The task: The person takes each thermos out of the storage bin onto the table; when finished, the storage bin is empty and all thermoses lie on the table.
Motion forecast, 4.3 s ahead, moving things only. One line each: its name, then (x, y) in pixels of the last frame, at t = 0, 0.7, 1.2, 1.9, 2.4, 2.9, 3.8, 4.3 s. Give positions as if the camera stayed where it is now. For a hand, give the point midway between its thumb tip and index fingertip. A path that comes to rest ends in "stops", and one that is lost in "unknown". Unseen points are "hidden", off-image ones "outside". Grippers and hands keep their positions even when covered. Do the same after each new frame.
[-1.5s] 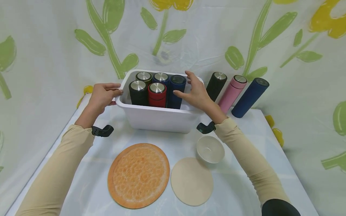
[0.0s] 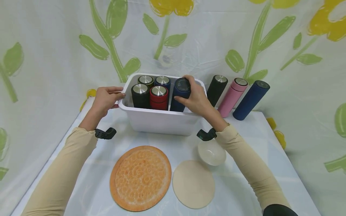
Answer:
navy thermos with black top: (180, 96) (186, 93) (194, 91) (217, 92) (239, 97) (258, 101) (287, 102) (295, 102)
right hand: (177, 88) (187, 87) (197, 88) (226, 91) (247, 94) (269, 98) (302, 97) (309, 94)

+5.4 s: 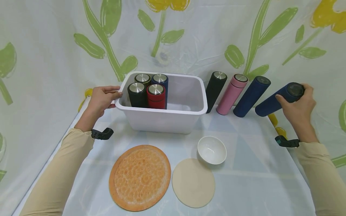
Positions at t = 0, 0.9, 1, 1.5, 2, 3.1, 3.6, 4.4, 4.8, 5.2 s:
navy thermos with black top: (279, 100) (270, 100) stops
right hand: (291, 89) (282, 87) (282, 87) (281, 85) (293, 83) (248, 83) (233, 86) (210, 90) (195, 92) (181, 93)

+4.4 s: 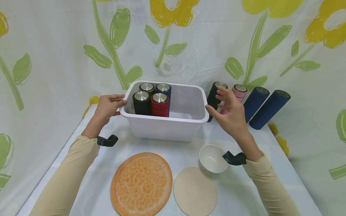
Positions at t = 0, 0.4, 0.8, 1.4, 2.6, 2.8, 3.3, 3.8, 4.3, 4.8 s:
red thermos: (159, 107) (159, 107) (159, 107) (159, 107) (161, 106) (162, 106) (170, 107) (178, 105) (184, 102) (189, 98)
right hand: (211, 98) (198, 100) (184, 101) (166, 100) (157, 103) (158, 103) (166, 103) (176, 98) (186, 93) (194, 87)

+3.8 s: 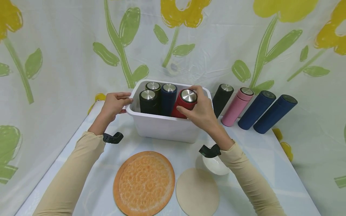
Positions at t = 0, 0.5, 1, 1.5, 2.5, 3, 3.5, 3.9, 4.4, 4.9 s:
red thermos: (184, 105) (190, 103) (196, 99) (203, 97) (220, 95) (230, 96) (244, 99) (254, 102) (265, 105) (273, 108)
right hand: (183, 98) (193, 94) (202, 89) (209, 87) (231, 87) (245, 89) (261, 93) (271, 96) (283, 99) (290, 102)

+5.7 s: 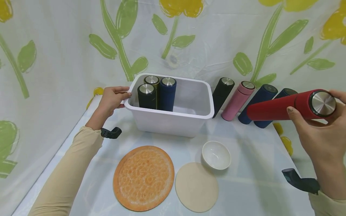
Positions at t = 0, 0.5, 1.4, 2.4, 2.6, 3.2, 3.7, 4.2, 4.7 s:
red thermos: (290, 107) (297, 110) (299, 116) (294, 126) (291, 128) (287, 125) (286, 125) (286, 124) (290, 125)
right hand: (309, 100) (317, 101) (319, 105) (314, 114) (310, 117) (303, 112) (302, 111) (308, 108) (304, 98)

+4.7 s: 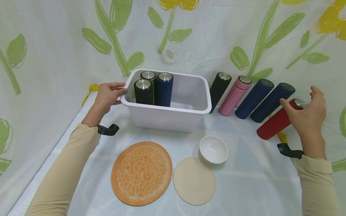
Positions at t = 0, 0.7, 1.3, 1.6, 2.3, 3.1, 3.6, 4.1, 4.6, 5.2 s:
navy thermos with silver top: (164, 89) (164, 89) (164, 89) (164, 89) (164, 89) (164, 91) (164, 91) (168, 93) (174, 90) (184, 79)
right hand: (300, 93) (254, 81) (218, 79) (204, 78) (178, 76) (160, 77) (159, 80) (163, 84) (171, 80) (182, 67)

